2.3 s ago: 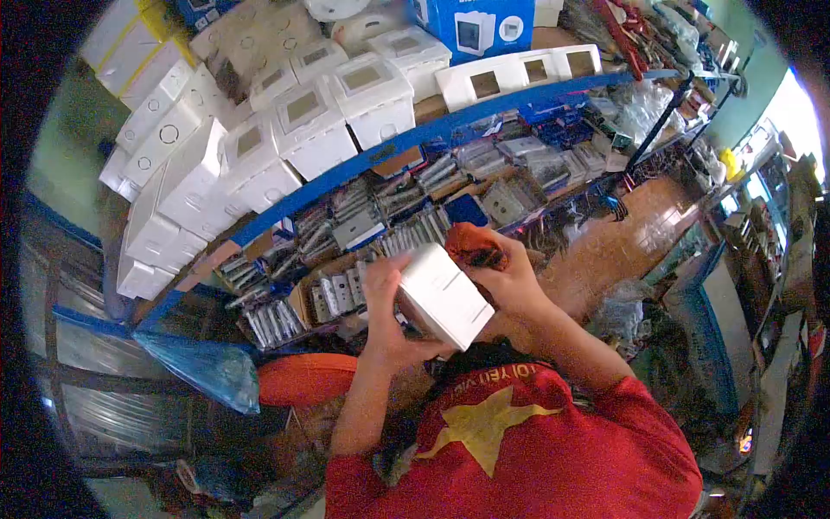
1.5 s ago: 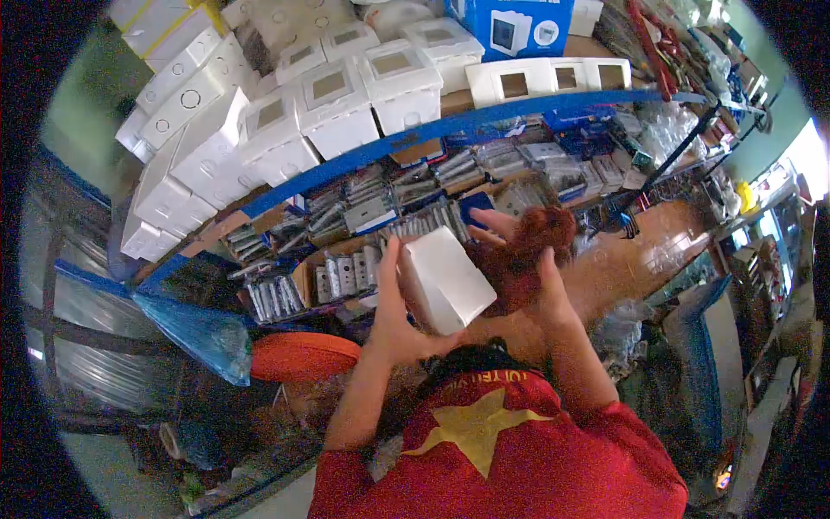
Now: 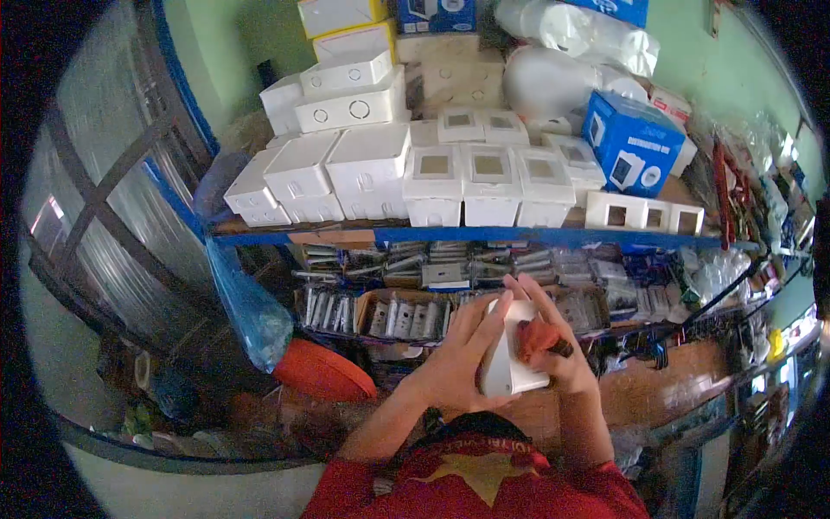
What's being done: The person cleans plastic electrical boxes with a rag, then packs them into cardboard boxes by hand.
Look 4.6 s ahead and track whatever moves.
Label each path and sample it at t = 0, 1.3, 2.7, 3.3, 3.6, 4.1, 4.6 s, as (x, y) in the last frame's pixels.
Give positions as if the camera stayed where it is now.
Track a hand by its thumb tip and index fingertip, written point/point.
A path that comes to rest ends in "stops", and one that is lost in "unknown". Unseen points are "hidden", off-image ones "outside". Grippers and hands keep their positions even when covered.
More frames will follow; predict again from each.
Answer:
red-brown cleaning rag: (538, 340) (500, 394) (466, 387) (465, 388) (464, 388) (490, 399) (548, 349)
white plastic junction box: (511, 348) (248, 159) (251, 161) stops
white plastic junction box: (283, 99) (283, 99) (283, 99) (283, 99) (283, 99) (277, 90) (195, 110)
left hand: (513, 395)/(506, 297) (237, 191)/(253, 125) (238, 184)/(233, 130) (243, 195)/(234, 153) (216, 143)/(207, 106) (263, 110)/(263, 83) (156, 165)/(189, 125)
right hand: (533, 361)/(518, 291) (514, 359)/(524, 350) (483, 353)/(484, 346) (479, 354)/(483, 347) (480, 356)/(483, 346) (510, 371)/(512, 362) (571, 324)/(551, 310)

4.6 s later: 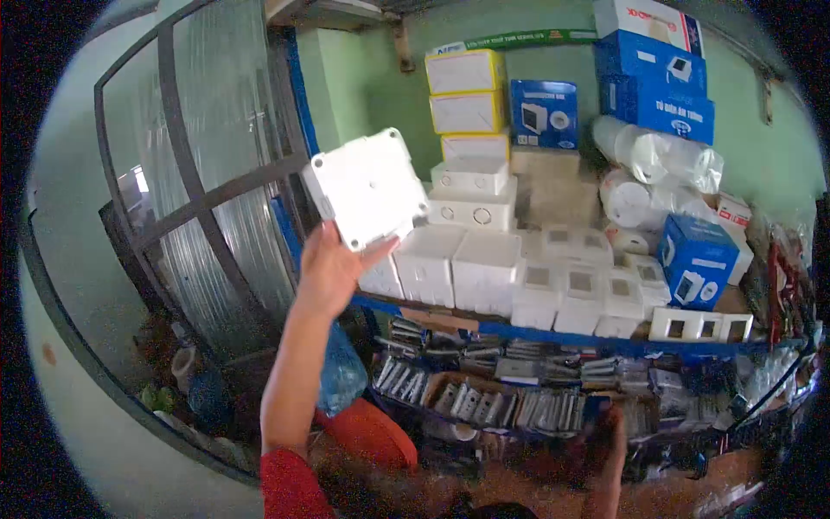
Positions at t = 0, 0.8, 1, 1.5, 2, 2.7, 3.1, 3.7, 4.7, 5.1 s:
red-brown cleaning rag: (599, 441) (679, 420) (689, 443) (666, 464) (695, 459) (696, 480) (674, 475) (660, 480) (689, 472) (665, 480)
white plastic junction box: (368, 189) (631, 424) (638, 431) (645, 440) (655, 466) (646, 476) (638, 473) (633, 464) (628, 471) (628, 475)
left hand: (324, 222)/(355, 198) (637, 454)/(618, 409) (640, 451)/(623, 416) (639, 466)/(633, 431) (645, 496)/(647, 450) (639, 497)/(636, 459) (638, 495)/(633, 455) (631, 487)/(630, 454) (624, 484)/(615, 452) (626, 495)/(616, 457)
right hand: (623, 421)/(608, 408) (675, 407)/(696, 375) (701, 418)/(702, 406) (663, 457)/(672, 446) (697, 443)/(704, 436) (686, 474)/(698, 462) (661, 480)/(675, 463) (652, 475)/(666, 470) (683, 464)/(700, 456) (660, 474)/(671, 459)

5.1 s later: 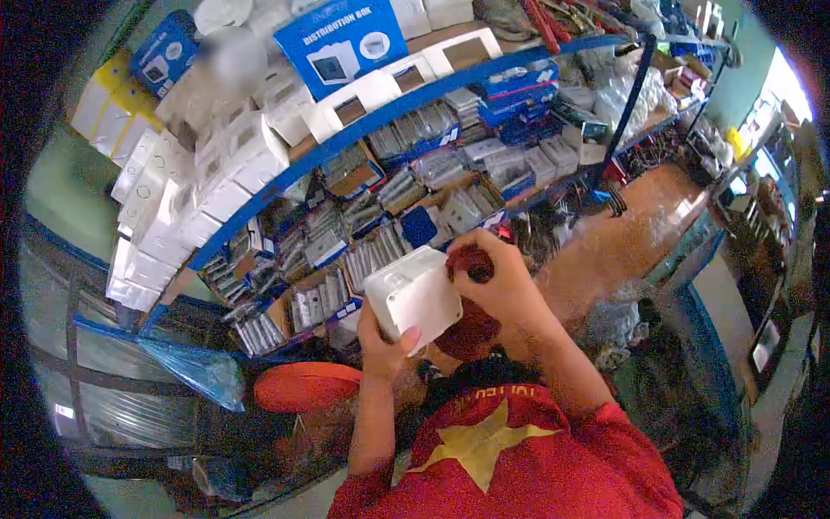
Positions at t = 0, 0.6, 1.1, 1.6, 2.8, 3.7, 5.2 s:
red-brown cleaning rag: (471, 279) (517, 277) (498, 284) (469, 261) (514, 250) (452, 231) (470, 245)
white plastic junction box: (414, 298) (429, 297) (429, 292) (449, 303) (475, 266) (410, 279) (438, 301)
left hand: (416, 328)/(388, 284) (412, 322)/(399, 282) (436, 329)/(403, 281) (459, 332)/(436, 273) (473, 310)/(462, 248) (430, 316)/(389, 240) (448, 334)/(421, 262)
right hand: (453, 276)/(455, 250) (497, 265)/(501, 242) (472, 264)/(474, 268) (458, 266)/(445, 242) (509, 235)/(510, 217) (435, 241)/(437, 216) (467, 253)/(430, 239)

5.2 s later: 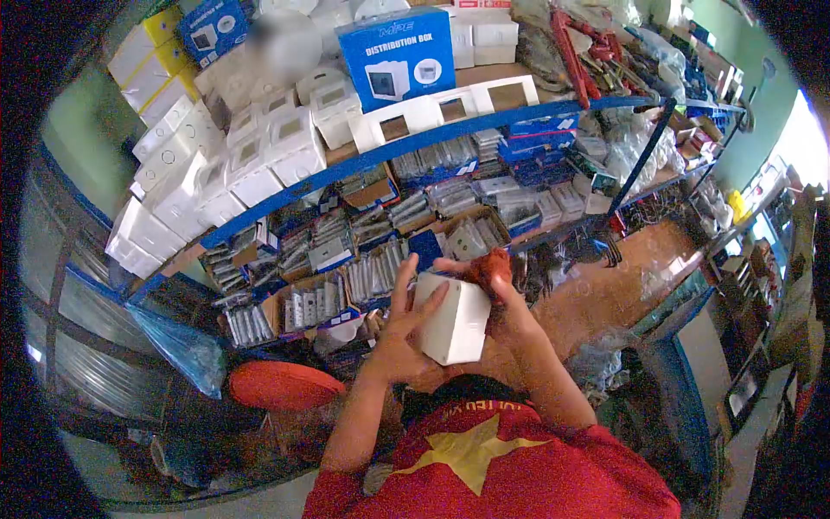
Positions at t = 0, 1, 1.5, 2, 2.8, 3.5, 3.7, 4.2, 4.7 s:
red-brown cleaning rag: (490, 272) (472, 285) (476, 273) (433, 326) (373, 353) (344, 320) (332, 336) (320, 330) (320, 342)
white plastic junction box: (453, 319) (441, 331) (443, 322) (417, 292) (306, 288) (105, 190) (122, 181) (118, 195) (129, 197)
left hand: (454, 351)/(444, 281) (446, 377)/(437, 300) (456, 359)/(435, 293) (397, 301)/(427, 287) (309, 313)/(304, 278) (113, 201)/(104, 171) (127, 193)/(122, 161) (123, 208)/(122, 175) (126, 202)/(131, 182)
right hand: (489, 279)/(452, 262) (461, 290)/(460, 273) (462, 276)/(465, 255) (431, 326)/(425, 273) (375, 354)/(363, 322) (343, 321)/(344, 305) (337, 330)/(337, 319) (318, 320)/(319, 317) (321, 332)/(318, 328)

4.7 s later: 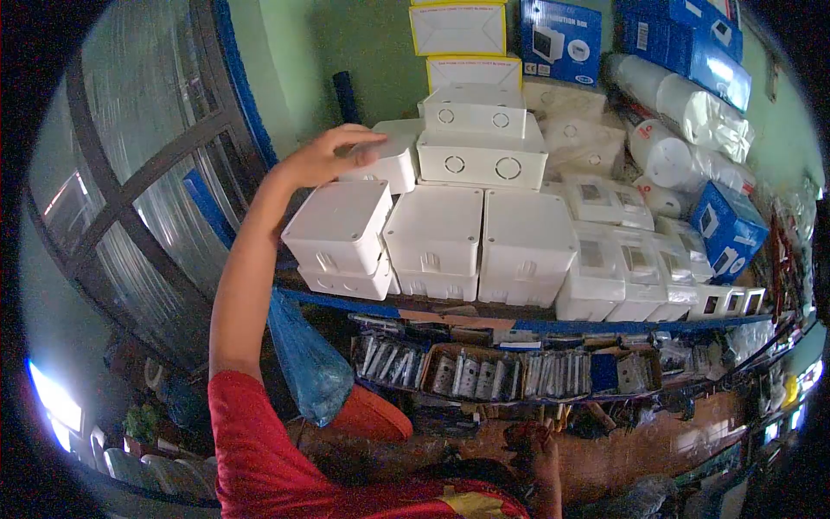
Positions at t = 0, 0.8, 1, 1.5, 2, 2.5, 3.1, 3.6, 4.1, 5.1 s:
red-brown cleaning rag: (525, 442) (507, 444) (509, 447) (504, 442) (509, 449) (511, 448) (508, 442) (516, 444) (513, 441) (713, 432)
white plastic junction box: (338, 226) (351, 211) (348, 212) (352, 213) (351, 211) (352, 198) stops
white plastic junction box: (399, 128) (399, 128) (399, 128) (399, 128) (399, 128) (399, 128) (399, 128) (395, 125) (302, 70) (663, 439)
left hand: (374, 165)/(380, 138) (365, 173)/(353, 163) (350, 209)/(360, 175) (334, 266)/(354, 190) (368, 228)/(386, 152) (362, 165)/(368, 144) (358, 134)/(363, 143) (370, 126)/(368, 140) (264, 94)/(270, 95) (657, 437)/(650, 404)
right hand: (533, 434)/(526, 428) (515, 438)/(512, 431) (515, 441)/(510, 436) (509, 442)/(510, 429) (511, 441)/(506, 437) (516, 441)/(512, 436) (512, 438)/(509, 434) (524, 436)/(514, 434) (520, 439)/(518, 434) (709, 432)/(729, 402)

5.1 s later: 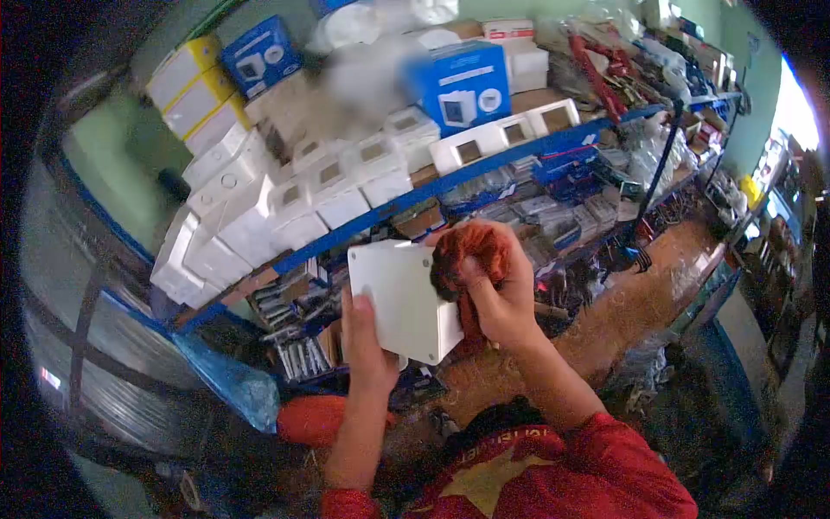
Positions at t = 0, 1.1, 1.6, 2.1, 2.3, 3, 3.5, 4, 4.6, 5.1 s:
red-brown cleaning rag: (467, 263) (517, 315) (522, 325) (526, 343) (525, 323) (536, 311) (528, 318) (548, 315) (561, 322) (541, 330)
white plastic junction box: (405, 298) (462, 295) (485, 306) (479, 327) (462, 327) (500, 339) (489, 336) (485, 327) (505, 304) (506, 333)
left hand: (353, 296)/(369, 272) (433, 288)/(454, 272) (445, 295)/(442, 282) (456, 333)/(436, 291) (441, 349)/(417, 284) (501, 366)/(485, 305) (503, 344)/(463, 274) (492, 361)/(451, 305) (517, 343)/(448, 267) (497, 354)/(487, 308)
right hand: (455, 266)/(462, 222) (512, 321)/(506, 273) (512, 337)/(503, 295) (515, 353)/(510, 308) (524, 327)/(528, 295) (521, 330)/(514, 297) (507, 331)/(502, 303) (528, 322)/(519, 290) (540, 310)/(544, 299) (531, 321)/(524, 294)

